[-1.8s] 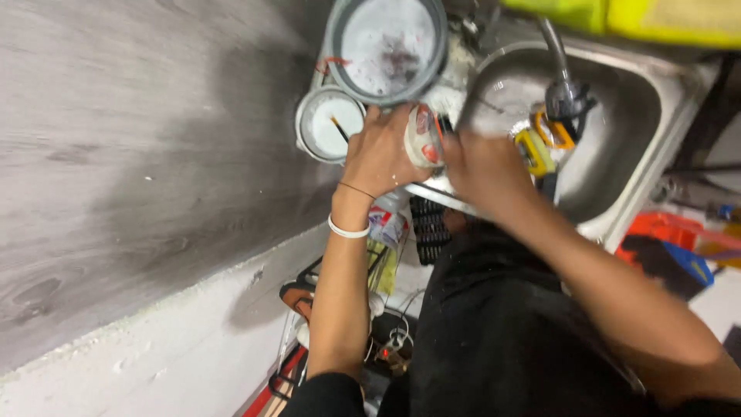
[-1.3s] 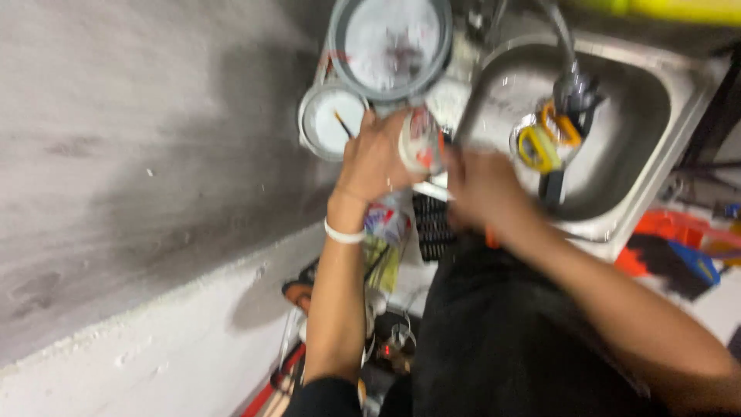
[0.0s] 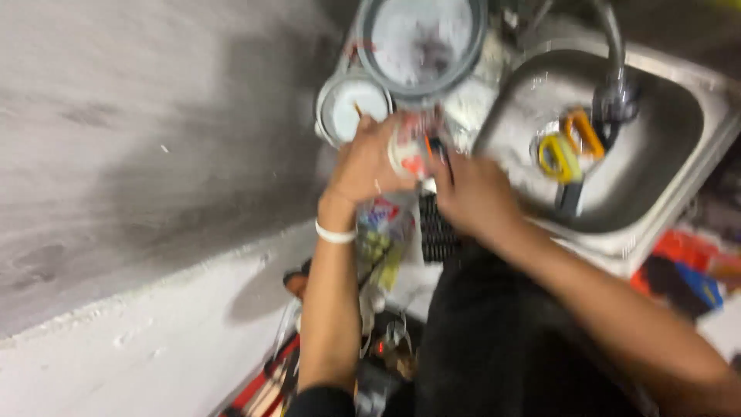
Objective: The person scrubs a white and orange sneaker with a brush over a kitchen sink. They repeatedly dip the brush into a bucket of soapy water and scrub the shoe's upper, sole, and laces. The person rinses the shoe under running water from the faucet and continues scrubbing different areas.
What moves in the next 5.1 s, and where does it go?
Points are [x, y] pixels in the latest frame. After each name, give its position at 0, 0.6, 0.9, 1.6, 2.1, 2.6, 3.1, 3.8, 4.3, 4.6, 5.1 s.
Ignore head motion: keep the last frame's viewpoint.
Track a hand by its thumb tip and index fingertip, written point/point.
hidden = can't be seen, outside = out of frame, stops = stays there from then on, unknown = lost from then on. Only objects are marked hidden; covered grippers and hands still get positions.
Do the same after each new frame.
white and orange sneaker: [415, 144] [416, 147] [417, 159] [415, 161] [407, 142] [394, 136] [404, 150] [410, 151] [416, 167] [410, 161] [424, 171]
black and orange long-handled brush: [446, 168] [450, 145] [452, 153] [449, 184] [447, 178] [430, 145] [444, 144] [447, 167] [443, 186] [432, 181] [489, 132]
left hand: [429, 186]/[414, 113] [423, 193]/[412, 118] [426, 203]/[412, 132] [418, 205]/[407, 138] [409, 182]/[391, 116] [403, 182]/[384, 113] [406, 191]/[392, 123] [408, 199]/[391, 131] [411, 219]/[389, 157] [412, 218]/[379, 159] [425, 223]/[386, 184]
right hand: [431, 160]/[449, 173] [438, 140]/[457, 152] [443, 149]/[457, 165] [431, 174]/[441, 192] [435, 182]/[451, 189] [414, 146]/[433, 154] [436, 143]/[447, 158] [431, 160]/[443, 186] [431, 154]/[444, 176] [429, 201]/[439, 201] [482, 138]/[499, 155]

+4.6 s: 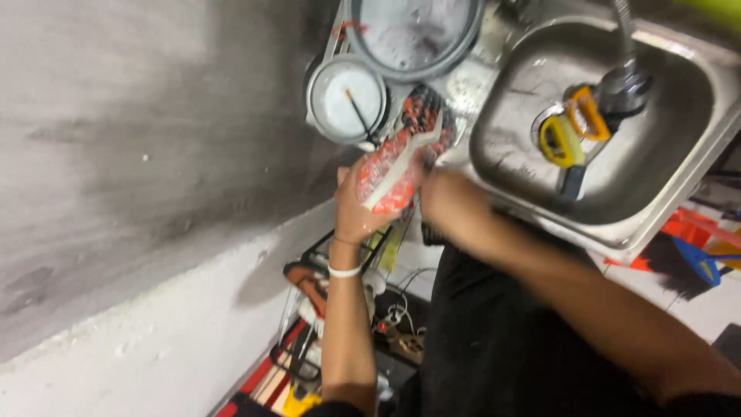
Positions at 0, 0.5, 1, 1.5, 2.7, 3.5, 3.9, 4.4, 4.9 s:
white and orange sneaker: [403, 156] [417, 165] [432, 174] [428, 177] [429, 180] [412, 184] [415, 184] [397, 199] [404, 186]
black and orange long-handled brush: [426, 176] [485, 120] [596, 117] [567, 133] [471, 44] [450, 117] [462, 109] outside [452, 77]
left hand: [406, 216]/[370, 155] [420, 219]/[378, 180] [437, 235]/[398, 199] [436, 237]/[395, 204] [438, 235]/[397, 192] [410, 225]/[386, 172] [409, 229]/[386, 174] [415, 243]/[370, 176] [400, 236]/[372, 174]
right hand: [423, 197]/[434, 196] [478, 128]/[496, 143] [587, 131]/[584, 106] [564, 141]/[550, 126] [471, 45]/[473, 42] [428, 140]/[435, 131] [453, 95]/[464, 113] outside [440, 61]/[458, 80]

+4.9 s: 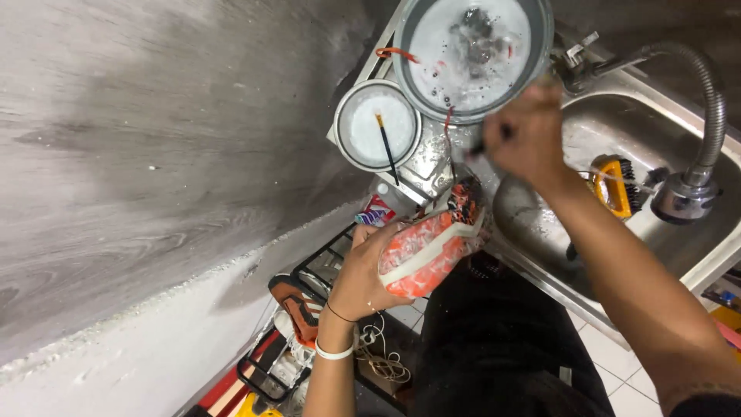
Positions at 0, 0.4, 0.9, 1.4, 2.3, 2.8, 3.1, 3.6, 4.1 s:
white and orange sneaker: [433, 246] [430, 259] [440, 257] [431, 266] [443, 261] [458, 260] [460, 262] [459, 264] [467, 272]
black and orange long-handled brush: [500, 136] [471, 215] [476, 192] [462, 210] [485, 241] [504, 252] [495, 267] [500, 282] [493, 205]
left hand: [420, 299]/[400, 225] [429, 303]/[415, 225] [431, 295]/[427, 228] [427, 298]/[419, 231] [439, 314]/[430, 231] [447, 307]/[440, 233] [450, 317]/[444, 232] [451, 312]/[449, 234] [449, 317]/[450, 236]
right hand: [491, 116]/[505, 139] [464, 192]/[475, 197] [459, 199]/[469, 205] [458, 204]/[468, 213] [481, 244]/[482, 242] [494, 244]/[496, 245] [488, 252]/[486, 252] [493, 267]/[488, 272] [496, 201]/[493, 211]

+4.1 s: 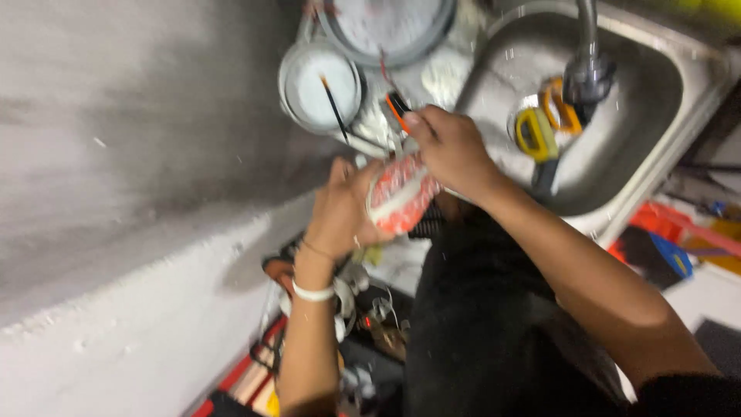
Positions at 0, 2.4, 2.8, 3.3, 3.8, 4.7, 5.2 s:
white and orange sneaker: [403, 192] [381, 202] [394, 177] [392, 151] [400, 157] [388, 168] [393, 168]
black and orange long-handled brush: [413, 125] [418, 183] [423, 80] outside [428, 125] [411, 139] [447, 108]
left hand: [394, 237]/[382, 163] [396, 223]/[381, 161] [388, 222]/[370, 154] [395, 210]/[376, 132] [400, 200]/[389, 124] [397, 209]/[383, 139] [385, 219]/[369, 150]
right hand: [412, 119]/[417, 132] [428, 146]/[441, 152] [429, 68]/[427, 84] outside/[417, 6] [425, 134]/[421, 117] [411, 150]/[412, 134] [446, 116]/[454, 122]

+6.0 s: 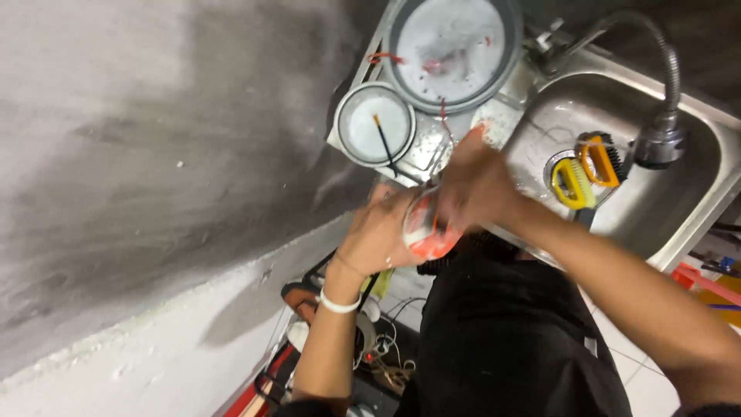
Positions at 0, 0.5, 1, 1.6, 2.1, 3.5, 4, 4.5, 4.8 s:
white and orange sneaker: [430, 225] [435, 219] [434, 240] [441, 232] [459, 224] [469, 224] [467, 220] [467, 203] [462, 240]
black and orange long-handled brush: [452, 195] [462, 169] [462, 205] [485, 213] [476, 165] [488, 163] [489, 157] [500, 137] [488, 209]
left hand: [429, 263]/[423, 193] [431, 263]/[420, 189] [436, 276]/[428, 199] [444, 276]/[438, 204] [454, 265]/[442, 207] [464, 266]/[457, 201] [455, 266]/[452, 192] [464, 274]/[451, 196] [474, 264]/[458, 188]
right hand: [430, 195]/[456, 202] [451, 171]/[467, 179] [454, 185]/[466, 182] [460, 217]/[489, 224] [465, 176]/[481, 179] [460, 188]/[487, 190] [470, 151]/[498, 158] [469, 163]/[497, 166] [474, 176]/[503, 182]

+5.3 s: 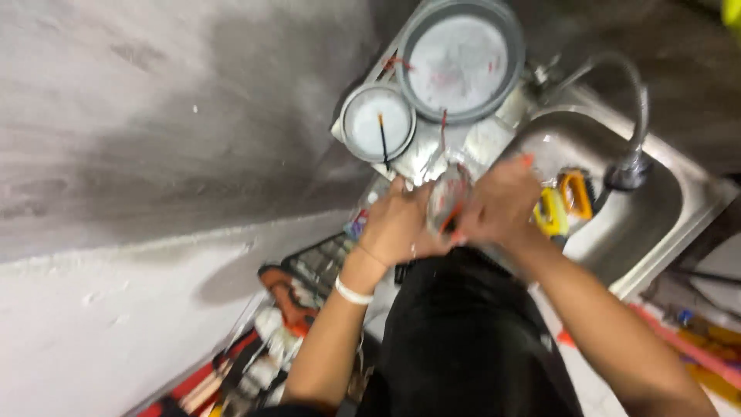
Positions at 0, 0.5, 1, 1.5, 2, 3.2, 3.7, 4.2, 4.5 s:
white and orange sneaker: [448, 200] [453, 206] [456, 221] [460, 204] [466, 201] [469, 229] [453, 228] [449, 213] [456, 211]
black and orange long-handled brush: [478, 204] [486, 203] [491, 186] [504, 232] [506, 206] [505, 195] [482, 212] [483, 208] [490, 172]
left hand: [455, 246]/[437, 183] [468, 249]/[444, 192] [456, 252]/[443, 188] [449, 245]/[457, 181] [463, 237]/[464, 172] [459, 265]/[462, 203] [451, 253]/[450, 192] [441, 253]/[444, 195] [447, 255]/[442, 189]
right hand: [469, 193]/[484, 212] [474, 198]/[490, 217] [481, 186]/[492, 201] [501, 227]/[498, 209] [497, 203]/[499, 182] [486, 187]/[501, 202] [481, 197]/[484, 203] [459, 207]/[480, 214] [468, 183]/[484, 194]

